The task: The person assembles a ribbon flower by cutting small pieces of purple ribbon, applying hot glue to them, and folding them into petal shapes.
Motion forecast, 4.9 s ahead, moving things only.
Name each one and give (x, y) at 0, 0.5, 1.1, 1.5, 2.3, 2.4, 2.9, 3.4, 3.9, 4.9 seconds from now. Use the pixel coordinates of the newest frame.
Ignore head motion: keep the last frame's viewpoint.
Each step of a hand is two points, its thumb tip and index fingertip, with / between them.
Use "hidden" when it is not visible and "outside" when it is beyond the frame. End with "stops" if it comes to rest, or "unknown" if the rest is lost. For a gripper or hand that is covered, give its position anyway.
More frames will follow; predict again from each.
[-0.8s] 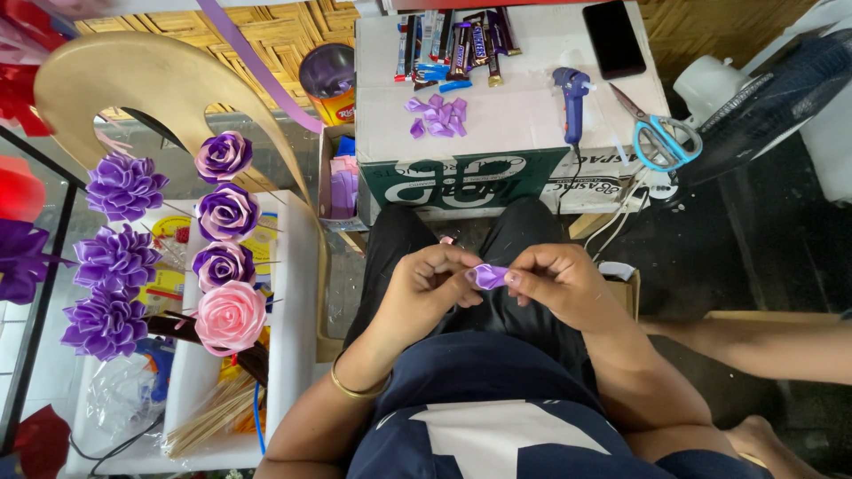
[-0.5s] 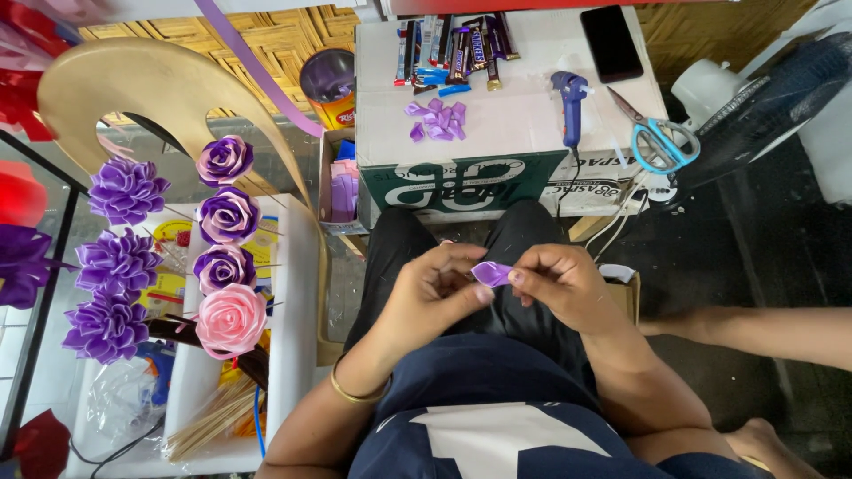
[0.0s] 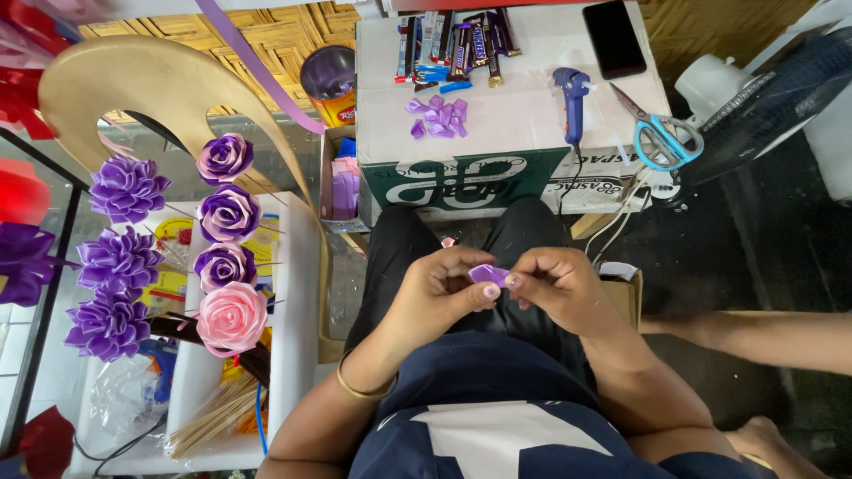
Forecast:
folded purple ribbon petal: (489, 275) (483, 270) (477, 280) (487, 263) (495, 281) (492, 286) (484, 292) (482, 288) (407, 250) (434, 123)
blue-handled scissors: (655, 130) (655, 130) (655, 130) (645, 130) (566, 314) (565, 321) (544, 325) (542, 319) (668, 145) (693, 108)
left hand: (497, 290)/(495, 264) (485, 264)/(490, 263) (492, 284)/(496, 288) (487, 259)/(494, 275) (507, 280)/(510, 293) (506, 285)/(510, 298) (503, 290)/(503, 301) (496, 286)/(503, 295) (410, 255)/(420, 246) (427, 116)/(427, 106)
right hand: (506, 279)/(514, 295) (521, 258)/(506, 263) (542, 226)/(546, 235) (638, 140)/(668, 135) (561, 349)/(539, 318) (552, 349)/(538, 328) (532, 353)/(523, 329) (532, 358)/(529, 314) (664, 164)/(676, 167) (540, 227)/(547, 223)

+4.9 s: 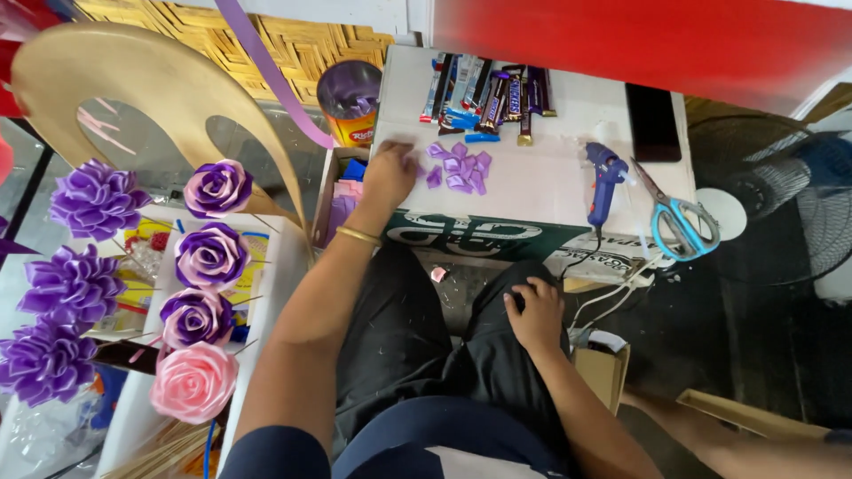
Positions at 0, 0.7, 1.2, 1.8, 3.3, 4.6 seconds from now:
orange and yellow tin can: (353, 102) (353, 102) (353, 101) (338, 99) (434, 287) (423, 324)
left hand: (412, 159)/(413, 148) (454, 175)/(469, 172) (347, 115)/(337, 103) (341, 130)/(323, 126) (394, 339)/(376, 293) (374, 311)/(377, 283)
right hand: (507, 294)/(516, 289) (511, 293)/(517, 291) (513, 305)/(515, 304) (519, 312)/(520, 308) (422, 246)/(426, 220) (502, 150)/(524, 136)

